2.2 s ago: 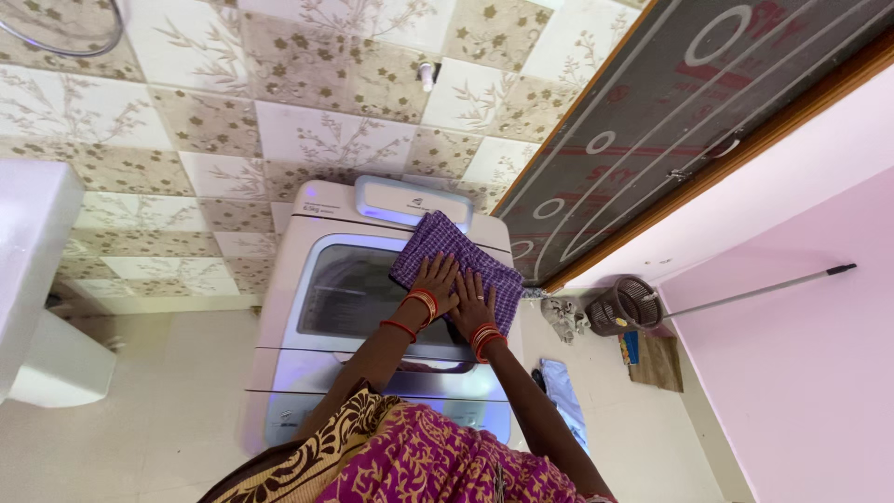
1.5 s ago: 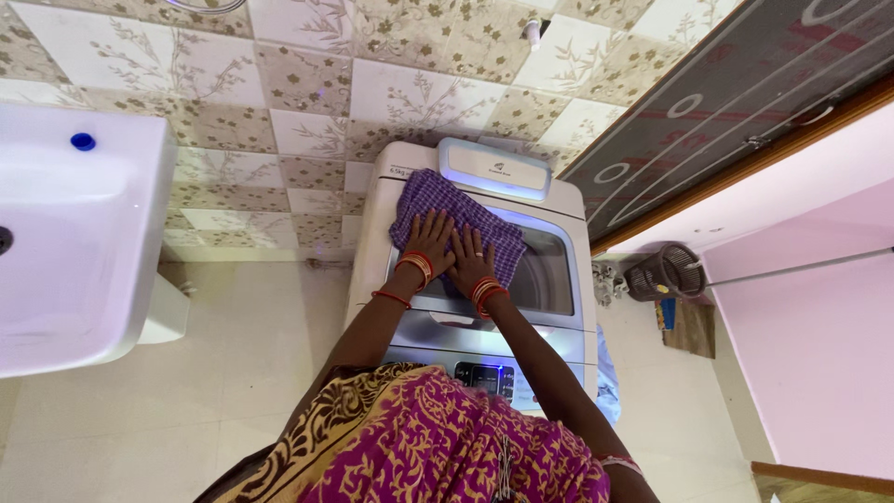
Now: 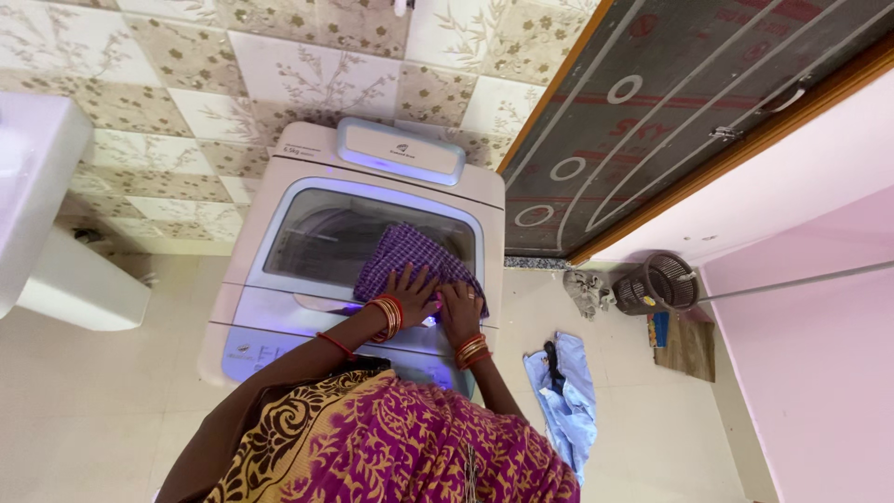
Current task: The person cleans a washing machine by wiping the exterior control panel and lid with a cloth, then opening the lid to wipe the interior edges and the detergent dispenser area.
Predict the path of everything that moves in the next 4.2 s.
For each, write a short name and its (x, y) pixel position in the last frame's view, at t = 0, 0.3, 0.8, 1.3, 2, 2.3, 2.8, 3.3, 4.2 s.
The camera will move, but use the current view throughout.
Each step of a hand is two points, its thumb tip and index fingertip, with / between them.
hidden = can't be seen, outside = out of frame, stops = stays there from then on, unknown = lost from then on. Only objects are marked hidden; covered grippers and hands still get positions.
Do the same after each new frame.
purple checked cloth: (416, 268) (423, 257) (429, 221) (425, 233) (426, 268) (431, 287) (370, 310) (304, 294) (395, 284)
left hand: (439, 307)/(434, 278) (449, 296)/(447, 262) (455, 251)/(455, 221) (455, 270)/(446, 230) (453, 317)/(447, 284) (435, 336)/(446, 314) (357, 360)/(359, 340) (297, 324)/(290, 288) (418, 307)/(420, 295)
right hand: (439, 297)/(439, 288) (454, 289)/(454, 271) (458, 247)/(461, 223) (457, 257)/(454, 237) (465, 297)/(467, 297) (459, 330)/(460, 325) (381, 360)/(374, 329) (318, 338)/(306, 307) (426, 321)/(440, 293)

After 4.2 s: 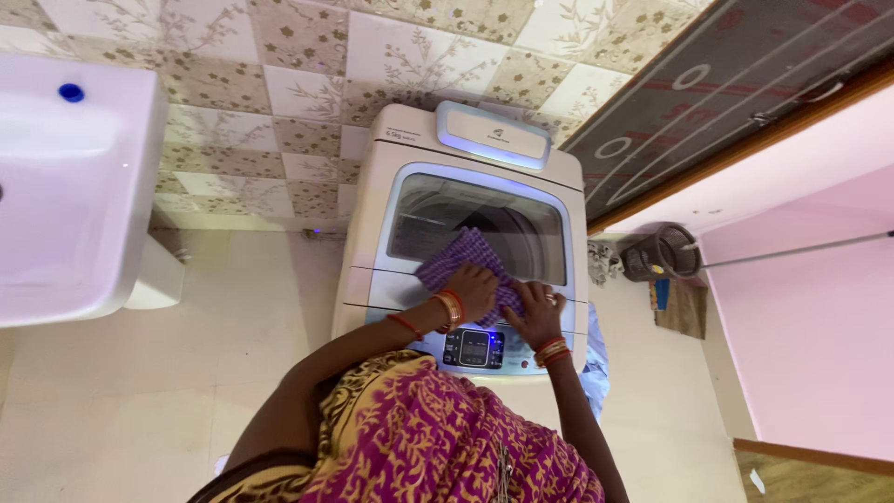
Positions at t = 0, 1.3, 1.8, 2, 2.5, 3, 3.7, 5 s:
purple checked cloth: (469, 274) (377, 288) (374, 286) (380, 316) (497, 352) (579, 289) (493, 325) (441, 326)
left hand: (492, 297)/(490, 285) (405, 320)/(401, 283) (398, 305)/(384, 265) (414, 338)/(398, 294) (475, 334)/(476, 309) (526, 307)/(533, 290) (495, 357)/(491, 320) (435, 352)/(437, 317)
right hand: (503, 310)/(515, 284) (414, 323)/(423, 286) (409, 314)/(413, 281) (437, 336)/(433, 311) (537, 340)/(537, 332) (610, 318)/(613, 312) (491, 345)/(499, 314) (441, 339)/(451, 305)

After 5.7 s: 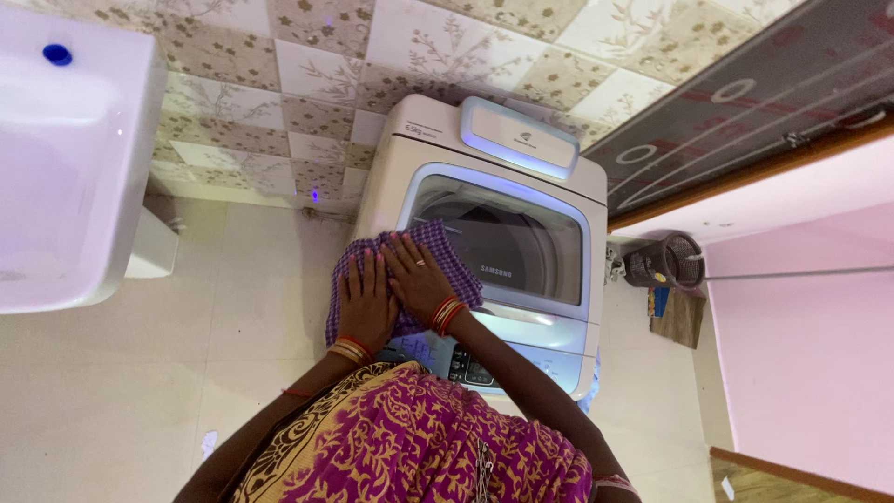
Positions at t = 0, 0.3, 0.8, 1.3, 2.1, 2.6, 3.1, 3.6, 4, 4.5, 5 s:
purple checked cloth: (400, 279) (411, 233) (430, 161) (434, 145) (484, 152) (554, 166) (563, 199) (465, 183) (440, 171) (493, 201) (551, 199)
left hand: (396, 295)/(377, 256) (408, 246)/(393, 207) (428, 168)/(418, 132) (428, 141)/(420, 103) (507, 164)/(504, 125) (592, 188)/(599, 157) (573, 232)/(580, 212) (482, 210)/(495, 172) (450, 189)/(447, 150) (502, 223)/(513, 186) (562, 218)/(578, 192)
right hand: (390, 279)/(385, 247) (404, 232)/(402, 196) (429, 150)/(434, 118) (434, 124)/(440, 102) (516, 147)/(523, 128) (594, 183)/(601, 174) (578, 222)/(593, 205) (489, 214)/(505, 189) (452, 190)/(453, 153) (512, 220)/(523, 190) (564, 219)/(583, 201)

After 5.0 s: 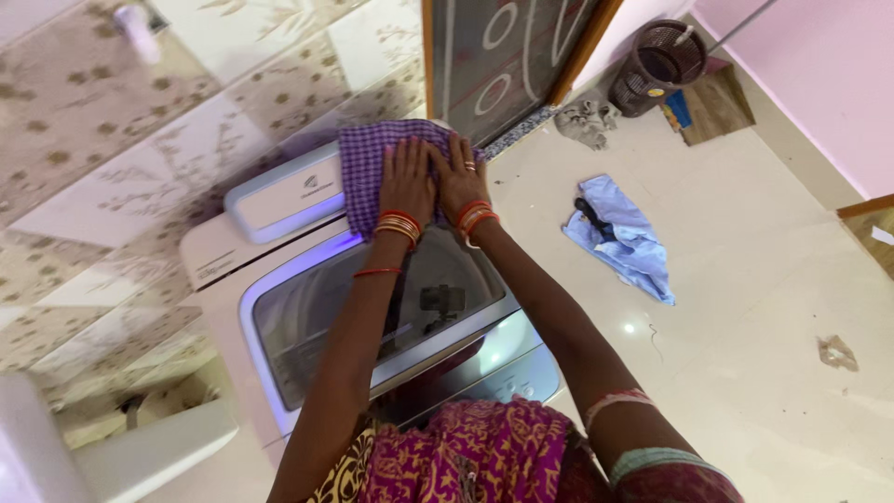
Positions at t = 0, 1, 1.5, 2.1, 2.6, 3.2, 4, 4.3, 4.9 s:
purple checked cloth: (405, 173) (425, 183) (486, 250) (435, 329) (329, 414) (328, 447) (353, 359) (397, 336) (380, 308)
left hand: (431, 177)/(422, 141) (466, 190)/(463, 154) (519, 278)/(529, 244) (443, 377)/(455, 340) (376, 453)/(358, 423) (363, 473)/(335, 450) (411, 356)/(390, 329) (452, 344)/(434, 305) (431, 309)/(407, 270)
right hand: (435, 177)/(434, 143) (478, 187)/(477, 157) (534, 268)/(539, 244) (461, 365)/(469, 333) (370, 445)/(357, 414) (350, 470)/(334, 445) (413, 332)/(409, 315) (457, 324)/(448, 300) (424, 282)/(414, 247)

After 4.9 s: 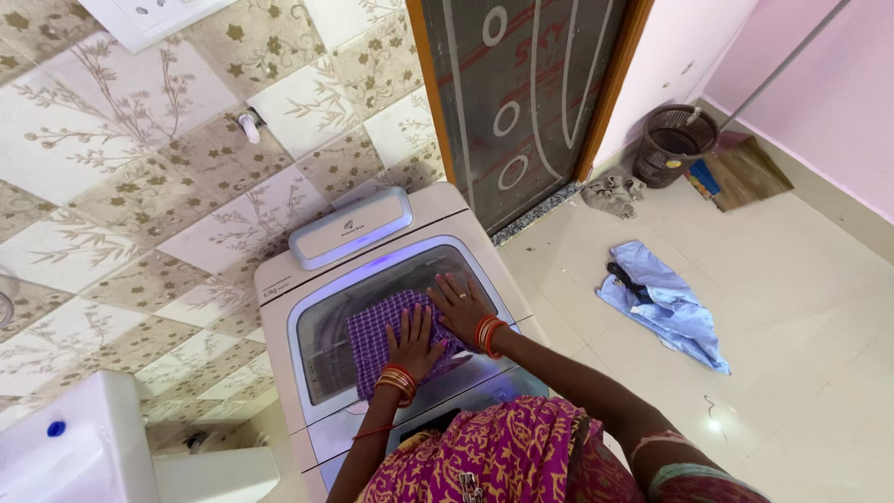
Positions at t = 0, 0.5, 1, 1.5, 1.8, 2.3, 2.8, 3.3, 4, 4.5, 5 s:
purple checked cloth: (402, 340) (387, 290) (424, 286) (413, 317) (387, 323) (329, 378) (324, 331) (376, 283) (443, 310) (336, 376) (330, 399)
left hand: (446, 342)/(427, 308) (428, 287)/(403, 257) (460, 288)/(444, 257) (441, 335)/(432, 302) (403, 343)/(398, 312) (338, 411)/(328, 373) (332, 357)/(317, 325) (389, 300)/(374, 266) (435, 352)/(447, 325) (324, 432)/(325, 410) (357, 435)/(349, 418)
right hand: (440, 317)/(431, 287) (418, 258)/(408, 233) (474, 278)/(462, 256) (471, 315)/(451, 291) (436, 328)/(418, 305) (362, 397)/(332, 381) (339, 359)/(321, 330) (401, 296)/(380, 272) (483, 336)/(480, 322) (354, 415)/(343, 386) (375, 402)/(367, 392)

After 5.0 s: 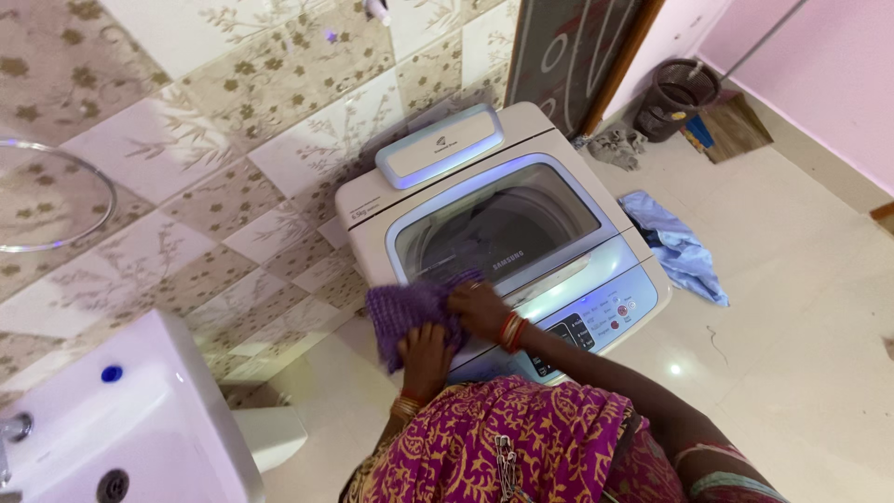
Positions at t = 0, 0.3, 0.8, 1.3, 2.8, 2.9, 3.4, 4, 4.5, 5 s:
purple checked cloth: (419, 319) (495, 258) (454, 293) (424, 349) (496, 261) (499, 257) (496, 158) (457, 35) (385, 111) (426, 108)
washing machine lid with window: (499, 238) (499, 238) (499, 238) (499, 238) (499, 238) (499, 238) (503, 195) (455, 152) (435, 156) (427, 153)
left hand: (452, 349)/(443, 334) (516, 297)/(508, 279) (457, 330)/(454, 323) (443, 395)/(434, 381) (495, 303)/(471, 301) (497, 301)/(477, 293) (448, 247)/(461, 204) (412, 160)/(379, 152) (359, 131)/(342, 110) (413, 95)/(402, 71)
right hand: (465, 318)/(455, 309) (541, 258)/(532, 251) (499, 302)/(492, 289) (452, 375)/(427, 365) (508, 277)/(504, 266) (509, 274)/(501, 256) (502, 151)/(504, 142) (476, 10)/(468, 3) (372, 140)/(364, 103) (398, 124)/(385, 99)

